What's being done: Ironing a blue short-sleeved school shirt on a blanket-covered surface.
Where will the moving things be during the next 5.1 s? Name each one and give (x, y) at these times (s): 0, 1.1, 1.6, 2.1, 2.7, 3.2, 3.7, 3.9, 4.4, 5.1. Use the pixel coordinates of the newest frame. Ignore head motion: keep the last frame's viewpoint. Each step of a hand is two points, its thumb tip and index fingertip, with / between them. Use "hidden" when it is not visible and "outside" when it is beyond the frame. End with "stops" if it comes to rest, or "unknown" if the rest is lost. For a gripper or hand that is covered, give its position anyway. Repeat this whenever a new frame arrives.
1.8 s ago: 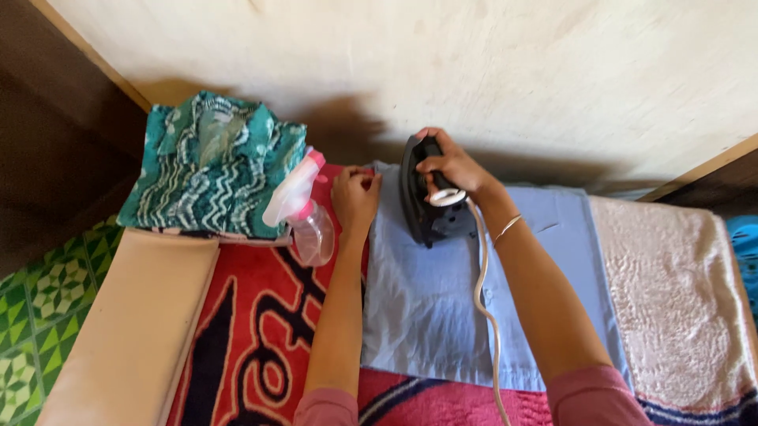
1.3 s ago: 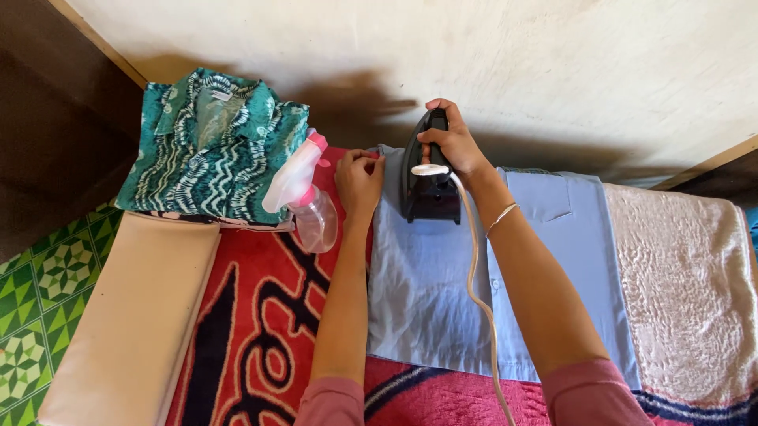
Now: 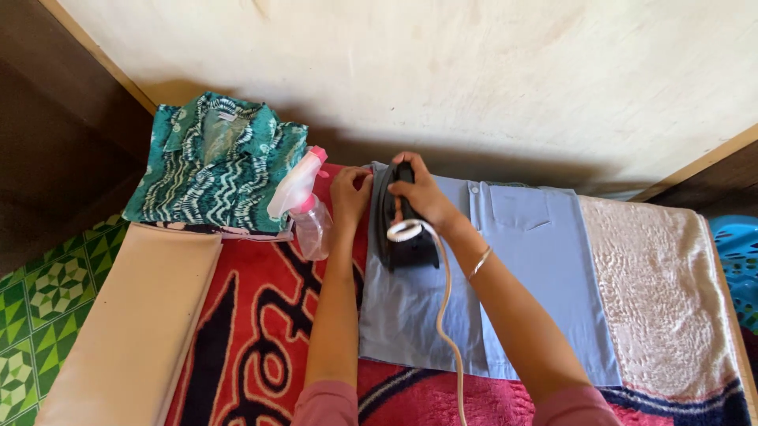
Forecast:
black electric iron: (404, 219) (429, 210) (443, 212) (442, 257) (448, 309) (456, 341) (455, 342) (456, 340) (453, 313) (444, 234)
left hand: (370, 176)/(367, 174) (376, 186)/(372, 175) (376, 185)/(372, 176) (376, 187)/(374, 180) (377, 187)/(374, 180) (378, 189)/(375, 181) (377, 189)/(375, 181) (377, 188)/(374, 181) (378, 189)/(376, 182) (379, 196)/(379, 185)
right hand: (390, 189)/(394, 162) (420, 179)/(421, 155) (436, 181)/(439, 157) (432, 233)/(438, 208) (437, 296)/(440, 262) (452, 328)/(455, 289) (454, 325)/(451, 294) (454, 323)/(450, 293) (453, 289)/(450, 261) (442, 193)/(444, 175)

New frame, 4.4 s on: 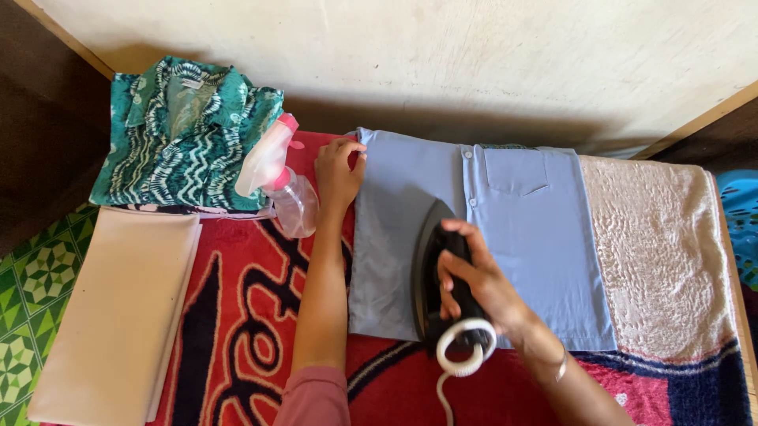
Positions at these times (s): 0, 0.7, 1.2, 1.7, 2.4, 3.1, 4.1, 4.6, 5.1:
black electric iron: (447, 282) (435, 199) (434, 307) (418, 251) (400, 212) (380, 282) (381, 225) (375, 314) (374, 189)
left hand: (364, 155)/(361, 148) (366, 163)/(365, 151) (371, 177)/(357, 153) (375, 271)/(355, 218) (358, 316)/(356, 262) (345, 287)/(336, 295) (331, 230)/(335, 228) (325, 221)/(332, 201) (326, 227)/(327, 204)
right hand: (446, 257)/(443, 228) (432, 155)/(434, 135) (430, 283)/(425, 255) (410, 220)/(407, 196) (393, 166)/(391, 151) (372, 262)/(368, 236) (368, 187)/(374, 172) (365, 302)/(364, 275) (364, 139)/(368, 124)

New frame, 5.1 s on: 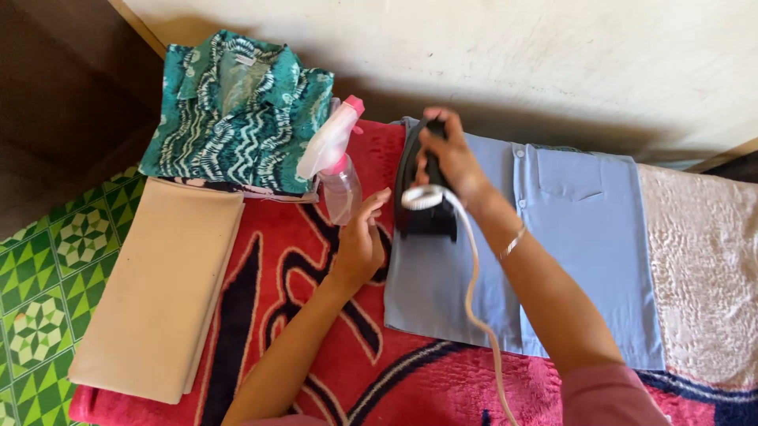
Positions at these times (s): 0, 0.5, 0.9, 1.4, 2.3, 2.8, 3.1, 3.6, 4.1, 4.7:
black electric iron: (426, 185) (432, 197) (419, 319) (419, 295) (431, 154) (433, 221) (423, 295) (423, 323) (430, 193) (437, 242)
left hand: (374, 219)/(379, 196) (373, 222)/(383, 198) (368, 226)/(382, 204) (369, 228)/(379, 207) (374, 234)/(387, 218) (374, 231)/(386, 204) stops
right hand: (423, 132)/(427, 118) (430, 151)/(436, 140) (408, 314)/(410, 285) (408, 274)/(406, 250) (430, 101)/(435, 85) (425, 173)/(430, 162) (417, 272)/(418, 254) (415, 315)/(407, 279) (428, 145)/(425, 122) (429, 203)/(425, 190)

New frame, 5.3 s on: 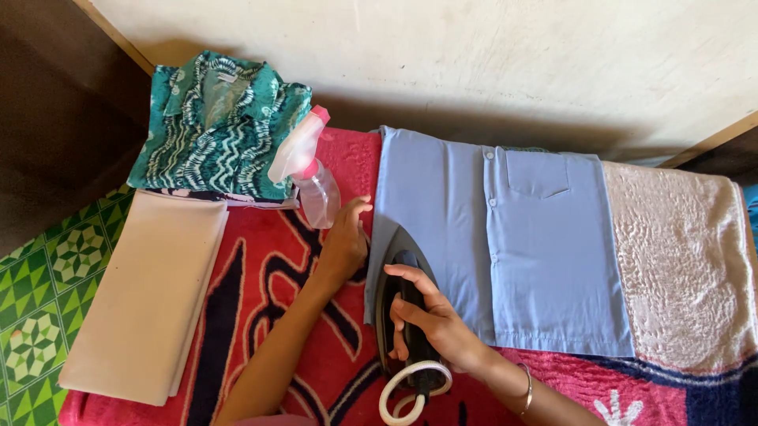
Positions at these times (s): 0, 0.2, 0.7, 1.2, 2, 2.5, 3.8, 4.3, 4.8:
black electric iron: (407, 305) (410, 301) (446, 275) (465, 278) (454, 166) (455, 272) (402, 294) (401, 219) (411, 191)
left hand: (358, 223)/(366, 204) (362, 220)/(368, 207) (395, 235)/(398, 220) (410, 245)/(398, 209) (396, 233)/(391, 207) (390, 232)/(392, 206) (358, 212)/(369, 202) (356, 212)/(366, 198) (356, 218)/(363, 199)
right hand: (397, 305)/(386, 269) (398, 297)/(385, 266) (444, 256)/(438, 225) (471, 262)/(467, 231) (454, 119)/(455, 99) (452, 256)/(443, 225) (387, 281)/(377, 245) (387, 186)/(383, 155) (403, 152)/(400, 124)

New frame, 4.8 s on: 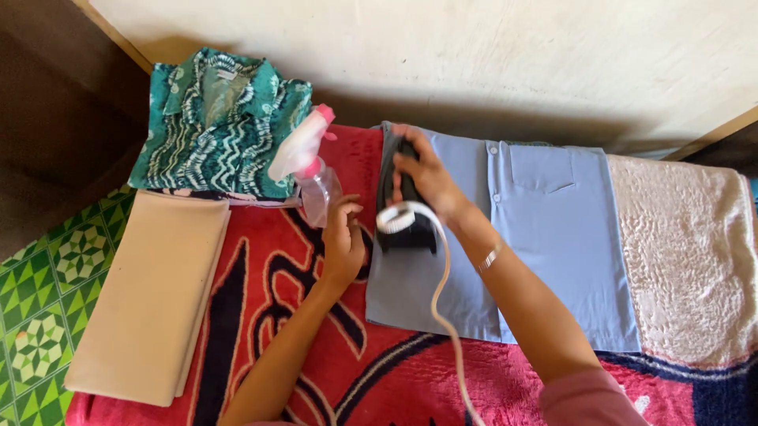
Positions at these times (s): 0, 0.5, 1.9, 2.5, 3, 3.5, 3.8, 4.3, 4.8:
black electric iron: (406, 199) (423, 310) (448, 312) (449, 165) (453, 290) (454, 277) (450, 210) (430, 213) (408, 173)
left hand: (350, 225)/(357, 206) (370, 230)/(372, 206) (400, 229)/(390, 197) (393, 224)/(385, 197) (376, 212)/(372, 191) (378, 208)/(373, 194) (373, 205)/(368, 193) (372, 200)/(370, 189) (367, 198)/(365, 186)
right hand: (397, 159)/(393, 130) (414, 303)/(404, 269) (447, 297)/(451, 250) (449, 121)/(457, 89) (450, 278)/(449, 237) (454, 253)/(458, 213) (448, 167)/(450, 133) (422, 177)/(420, 140) (394, 134)/(396, 101)

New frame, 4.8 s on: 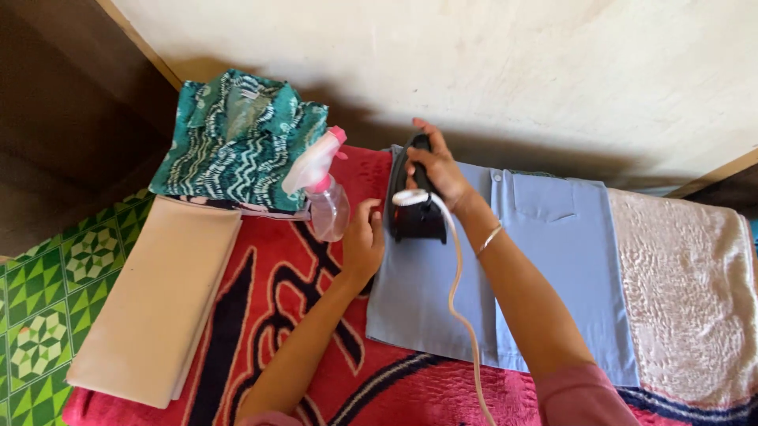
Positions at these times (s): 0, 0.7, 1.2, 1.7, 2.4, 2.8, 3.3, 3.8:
black electric iron: (418, 192) (404, 322) (424, 229) (458, 221) (460, 283) (465, 267) (469, 340) (579, 305)
left hand: (377, 213)/(376, 202) (364, 213)/(370, 205) (369, 213)/(373, 208) (396, 226)/(396, 218) stops
right hand: (408, 154)/(411, 122) (393, 306)/(395, 279) (415, 188)/(417, 168) (451, 189)/(454, 168) (449, 252)/(451, 226) (453, 233)/(456, 213) (462, 323)/(459, 290) (605, 274)/(610, 247)

